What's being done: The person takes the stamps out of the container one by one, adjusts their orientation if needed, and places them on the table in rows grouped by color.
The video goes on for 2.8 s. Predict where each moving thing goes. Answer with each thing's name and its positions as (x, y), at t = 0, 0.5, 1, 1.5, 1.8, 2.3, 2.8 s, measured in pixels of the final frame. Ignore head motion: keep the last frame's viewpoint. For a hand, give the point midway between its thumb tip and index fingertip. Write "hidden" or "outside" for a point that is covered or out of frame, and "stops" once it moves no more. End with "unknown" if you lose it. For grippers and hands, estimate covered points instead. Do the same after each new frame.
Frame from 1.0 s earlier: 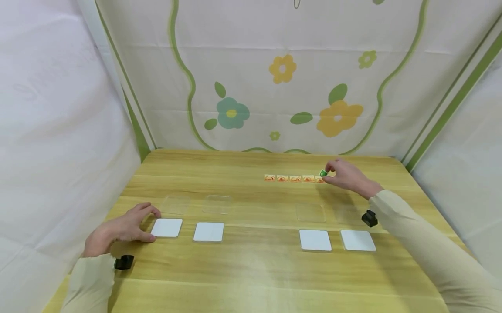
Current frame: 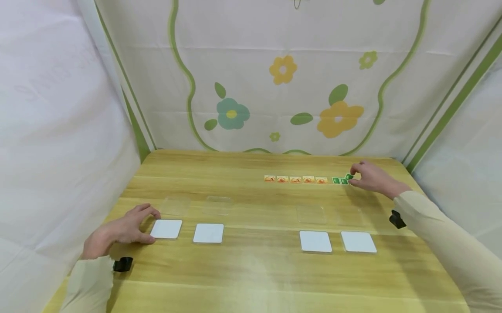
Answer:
green stamp: (349, 177) (361, 180) (370, 181) stops
right hand: (353, 181) (365, 183) (373, 183) stops

